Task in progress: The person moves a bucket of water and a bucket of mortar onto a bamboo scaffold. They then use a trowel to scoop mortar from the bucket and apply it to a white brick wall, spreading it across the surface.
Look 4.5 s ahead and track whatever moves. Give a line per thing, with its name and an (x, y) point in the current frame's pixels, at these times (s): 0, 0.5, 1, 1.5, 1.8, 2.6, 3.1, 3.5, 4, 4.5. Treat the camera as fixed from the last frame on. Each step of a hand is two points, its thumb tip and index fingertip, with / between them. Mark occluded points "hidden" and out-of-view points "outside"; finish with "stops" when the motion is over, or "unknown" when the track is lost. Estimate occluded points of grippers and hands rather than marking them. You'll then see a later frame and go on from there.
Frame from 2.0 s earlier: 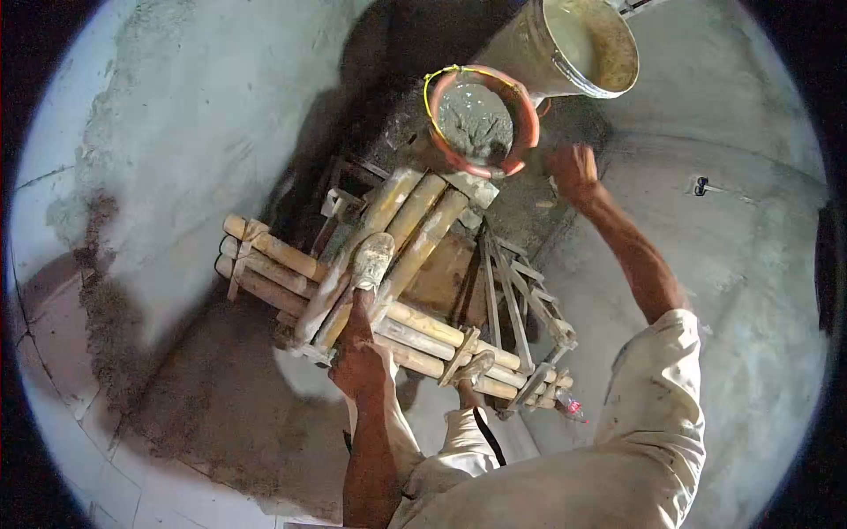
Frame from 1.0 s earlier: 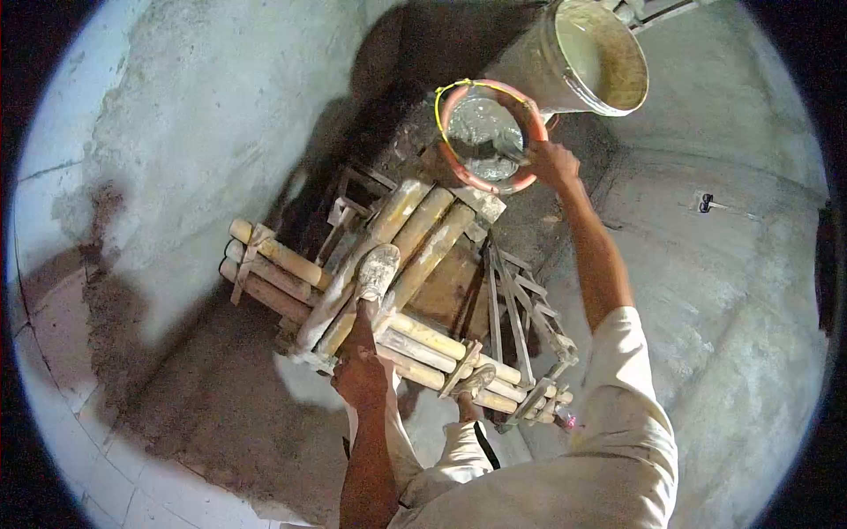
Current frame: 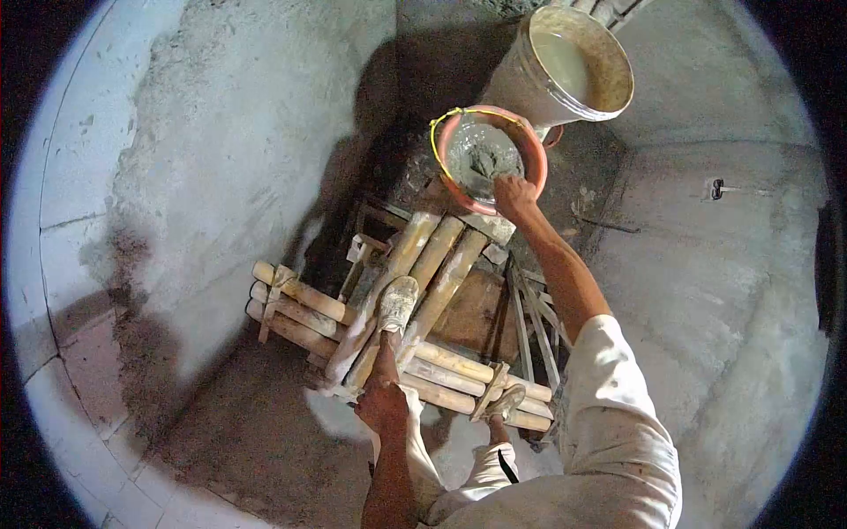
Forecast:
metal trowel with wooden handle: (491, 171) (507, 186) (501, 163) (489, 156) (510, 170) (503, 161) (541, 182) (521, 213) (549, 410) (610, 450)
left hand: (388, 381)/(378, 383) (387, 380)/(377, 382) (392, 379)/(381, 386) (392, 379)/(377, 385) (393, 381)/(379, 381) (394, 377)/(382, 380) (395, 380)/(382, 380) (386, 382)/(379, 379) (410, 452)/(383, 432) (427, 513)/(411, 478)
right hand: (507, 185)/(510, 182) (517, 191)/(520, 186) (527, 178)/(534, 180) (510, 165)/(513, 160) (531, 172)/(536, 168) (529, 169)/(530, 175) (564, 199)/(566, 179) (528, 240)/(538, 230) (555, 433)/(551, 433) (596, 456)/(591, 459)

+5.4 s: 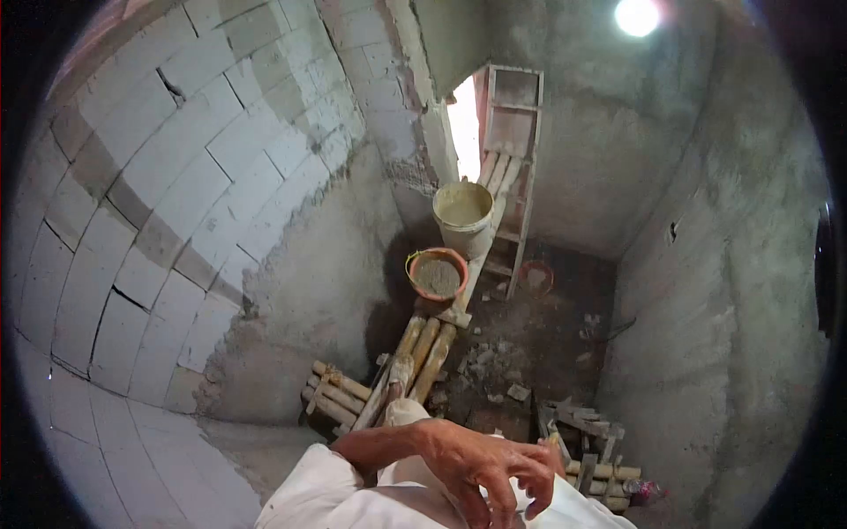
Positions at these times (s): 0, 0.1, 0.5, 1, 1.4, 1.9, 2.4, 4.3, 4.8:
metal trowel with wooden handle: hidden hidden hidden hidden hidden (548, 363) (441, 287) hidden (433, 270)
left hand: outside (497, 516)/(521, 512) (491, 408)/(510, 370) (471, 401)/(505, 366) (514, 476)/(528, 435) (307, 403)/(278, 387) (176, 199)/(169, 184) unknown
right hand: (542, 436)/(541, 440) (545, 439)/(544, 442) (580, 443)/(579, 446) (583, 449)/(578, 454) (551, 433)/(545, 441) (537, 389)/(544, 388) (427, 315)/(434, 316) unknown

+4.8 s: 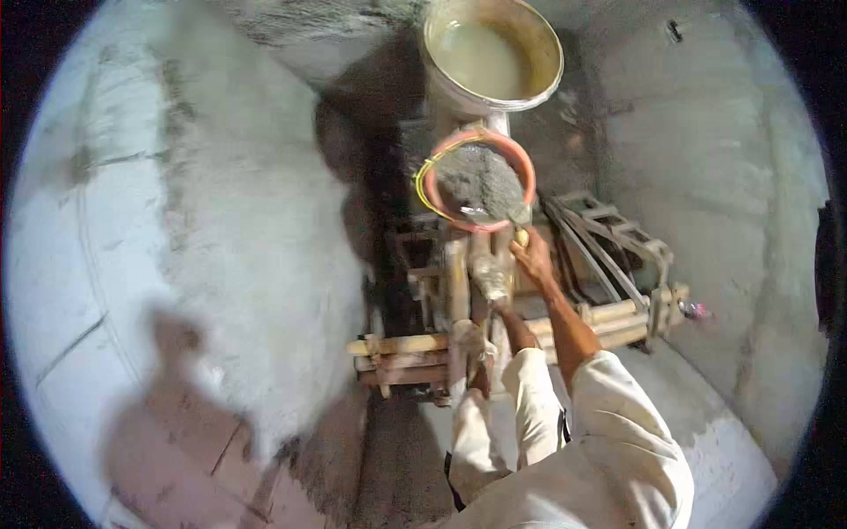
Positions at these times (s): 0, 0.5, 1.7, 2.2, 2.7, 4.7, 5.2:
metal trowel with wooden handle: (508, 209) (243, 399) (408, 235) (460, 223) (497, 215) hidden (523, 221)
right hand: (514, 239)/(523, 226) (293, 422)/(268, 415) (444, 288)/(455, 259) unknown

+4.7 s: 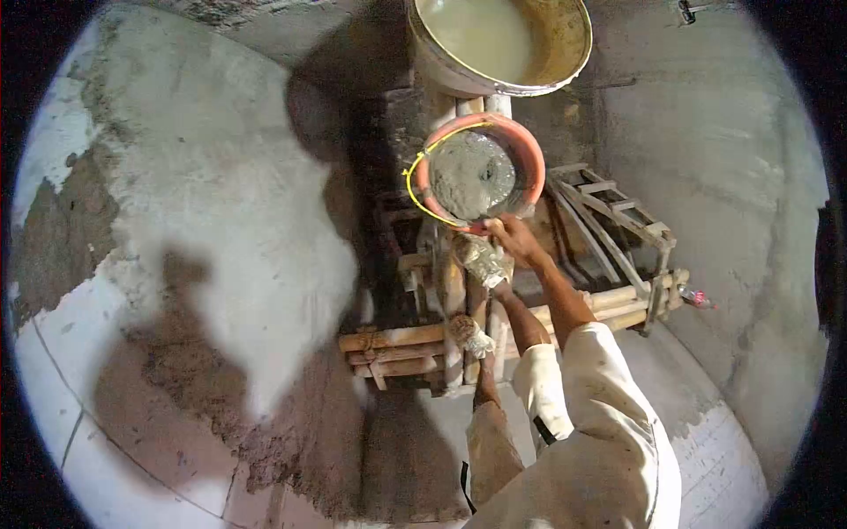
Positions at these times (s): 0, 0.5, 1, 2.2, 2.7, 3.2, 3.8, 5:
metal trowel with wooden handle: hidden (544, 252) hidden hidden hidden (522, 260) hidden hidden

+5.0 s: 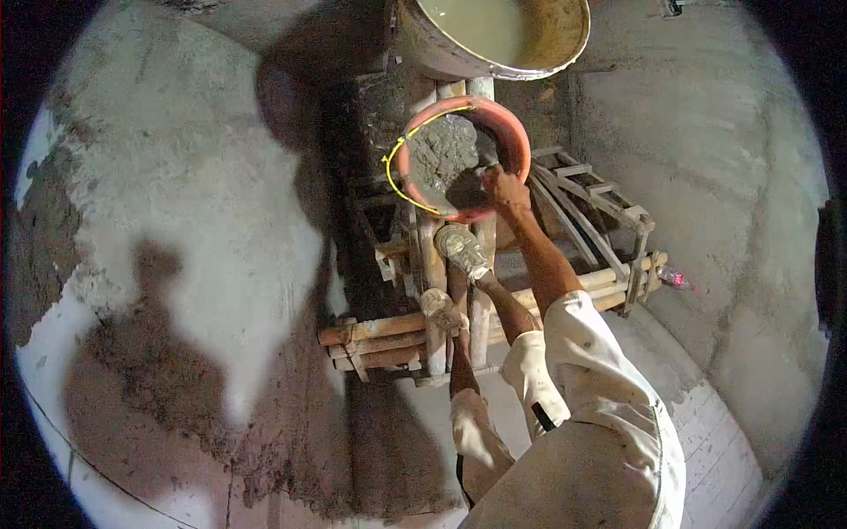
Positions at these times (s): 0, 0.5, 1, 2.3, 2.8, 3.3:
metal trowel with wooden handle: hidden hidden (525, 524) hidden hidden (510, 252)

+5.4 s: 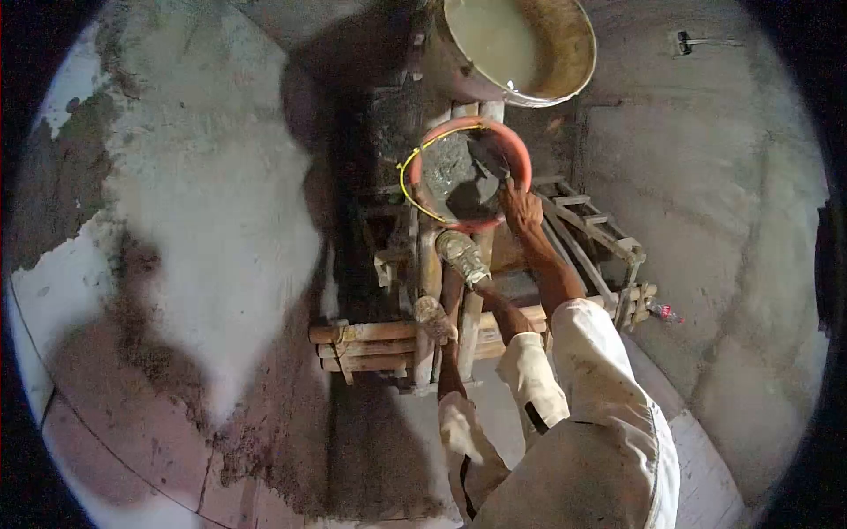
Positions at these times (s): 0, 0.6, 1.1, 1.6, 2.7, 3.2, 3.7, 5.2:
metal trowel with wooden handle: hidden hidden outside hidden (518, 211) (511, 222) (503, 234) hidden

